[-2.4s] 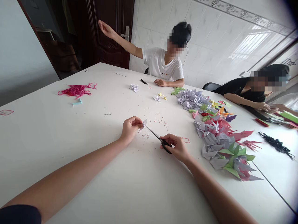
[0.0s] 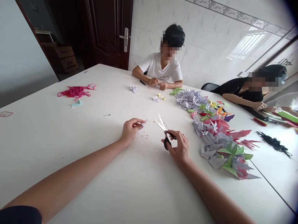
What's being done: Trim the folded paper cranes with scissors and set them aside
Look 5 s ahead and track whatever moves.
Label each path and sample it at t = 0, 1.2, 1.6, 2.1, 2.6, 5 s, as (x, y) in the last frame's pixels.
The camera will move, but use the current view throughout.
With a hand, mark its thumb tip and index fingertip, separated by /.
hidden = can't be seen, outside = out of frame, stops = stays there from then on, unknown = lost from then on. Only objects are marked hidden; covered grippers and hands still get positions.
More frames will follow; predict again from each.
black-handled scissors: (166, 132) (169, 130) (168, 129) (183, 127) hidden hidden
small lavender paper crane: (144, 123) (139, 122) (145, 101) (151, 100) (156, 99) (156, 99)
left hand: (142, 126)/(145, 124) (143, 126)/(142, 123) (148, 106)/(146, 101) (165, 108)/(172, 104) (217, 193)/(216, 190) (119, 129)/(116, 118)
right hand: (165, 138)/(167, 132) (167, 135)/(167, 129) (166, 135)/(166, 130) (179, 127)/(180, 123) unknown

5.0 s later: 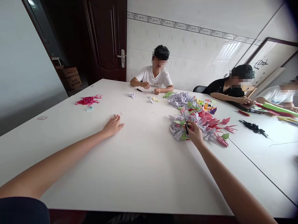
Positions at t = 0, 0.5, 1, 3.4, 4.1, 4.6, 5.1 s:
black-handled scissors: hidden (164, 115) (160, 155) (151, 154) stops
left hand: (124, 124)/(120, 117) (114, 121)/(118, 114) (131, 129)/(134, 133) (157, 114)/(161, 120) (174, 141)/(184, 143) (172, 131)/(178, 132) (179, 135)/(196, 143)

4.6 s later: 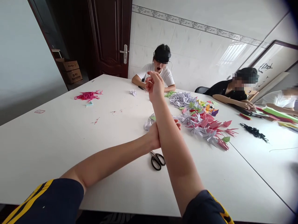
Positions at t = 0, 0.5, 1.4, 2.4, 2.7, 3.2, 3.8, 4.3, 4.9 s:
black-handled scissors: (155, 157) (155, 157) (155, 157) (152, 156) (184, 141) (209, 138) (194, 142) (177, 138) (186, 136)
green paper crane: hidden hidden hidden (156, 131) (156, 131) (156, 131) (156, 131) (137, 129) (169, 140)
left hand: (174, 132)/(180, 134) (181, 136)/(198, 145) (133, 57)/(149, 51) (147, 126)/(147, 126) (161, 148)/(160, 135) (177, 162)/(167, 141) (103, 129)/(99, 118) (135, 127)/(136, 116) (150, 136)/(144, 122)
right hand: (149, 68)/(148, 72) (142, 53)/(141, 61) unknown

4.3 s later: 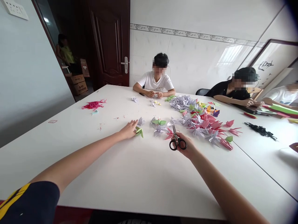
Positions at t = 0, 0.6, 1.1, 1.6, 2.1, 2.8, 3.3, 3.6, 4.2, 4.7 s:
black-handled scissors: (176, 138) (185, 136) (186, 137) (187, 134) (186, 134) (186, 137) (188, 139) (187, 140) (183, 140) (181, 139)
green paper crane: (139, 133) (169, 142) stops
lavender paper crane: (141, 122) (141, 122) (141, 122) (171, 118) hidden hidden hidden hidden hidden hidden
left hand: (138, 131)/(138, 121) (152, 138)/(146, 126) (136, 121)/(133, 112) (164, 125)/(164, 120) (155, 117)/(150, 112) (118, 116)/(117, 113) (133, 122)/(133, 122) (130, 135)/(126, 124) (118, 121)/(116, 113) (163, 139)/(163, 129)
right hand: (175, 132)/(175, 136) (185, 130)/(185, 134) (183, 131)/(184, 135) (185, 129)/(184, 134) (184, 129)/(185, 134) (184, 131)/(184, 134) (184, 131)/(185, 135) (182, 131)/(184, 135) (181, 133)/(181, 136) (181, 134)/(180, 136)

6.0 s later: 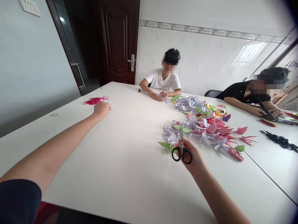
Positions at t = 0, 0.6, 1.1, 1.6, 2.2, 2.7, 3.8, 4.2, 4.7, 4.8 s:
black-handled scissors: (182, 146) (179, 146) (177, 147) (170, 145) (172, 139) (182, 131) (160, 131) (160, 130) (157, 132) (157, 132)
green paper crane: (167, 147) (167, 147) (167, 147) (167, 147) (167, 147) (168, 147) (144, 119) (144, 117) (146, 120) (146, 120)
left hand: (111, 108)/(110, 111) (153, 139)/(155, 132) (148, 129)/(149, 125) (147, 131)/(149, 123) (152, 139)/(154, 130) (165, 146)/(169, 139) (143, 118)/(142, 120) (142, 118)/(141, 119) stops
right hand: (181, 137)/(181, 141) (179, 136)/(177, 141) (178, 137)/(174, 143) (170, 144)/(167, 139) (175, 141)/(171, 133) (187, 134)/(182, 129) (160, 135)/(163, 133) (160, 133)/(163, 132) (159, 137)/(161, 135) (159, 137)/(162, 135)

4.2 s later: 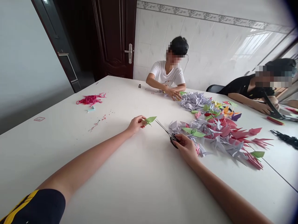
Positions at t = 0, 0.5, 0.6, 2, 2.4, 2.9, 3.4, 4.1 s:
black-handled scissors: (170, 135) (166, 138) stops
green paper crane: (150, 120) (156, 122) (157, 122) (156, 125) stops
left hand: (149, 122)/(147, 122) (151, 123)/(149, 123) (151, 124)/(149, 123) (153, 126)/(148, 125) (153, 127)/(148, 125) (152, 124)/(149, 127) (152, 124)/(146, 127) (152, 127)/(153, 125)
right hand: (172, 140)/(173, 138) (170, 144)/(172, 141) (170, 145)/(172, 141) (170, 144)/(172, 143) stops

